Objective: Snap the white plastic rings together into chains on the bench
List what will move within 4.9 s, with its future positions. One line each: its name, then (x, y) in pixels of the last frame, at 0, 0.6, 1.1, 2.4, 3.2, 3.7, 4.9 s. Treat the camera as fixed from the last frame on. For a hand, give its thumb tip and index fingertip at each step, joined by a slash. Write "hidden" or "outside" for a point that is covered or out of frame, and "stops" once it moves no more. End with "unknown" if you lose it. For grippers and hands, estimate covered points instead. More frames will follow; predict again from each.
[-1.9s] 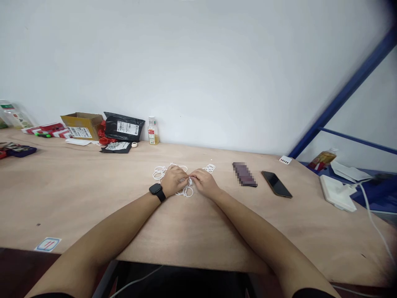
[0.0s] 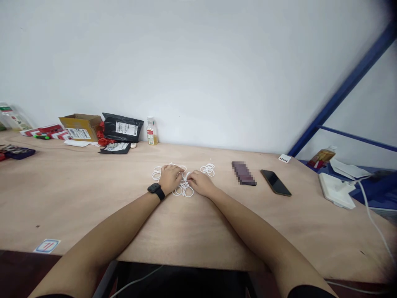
white plastic ring: (185, 176) (188, 175) (189, 174) (190, 177) (212, 175) stops
left hand: (180, 173)/(184, 173) (186, 178)/(189, 175) (188, 175)/(191, 173) (187, 176)/(189, 176) (182, 176)/(185, 178) (180, 175)/(181, 178) (186, 176)/(188, 170)
right hand: (189, 180)/(187, 180) (190, 176)/(189, 178) (191, 174)/(188, 173) (191, 175)/(189, 175) (190, 178)/(184, 170) (192, 178)/(188, 173) (192, 170)/(190, 168)

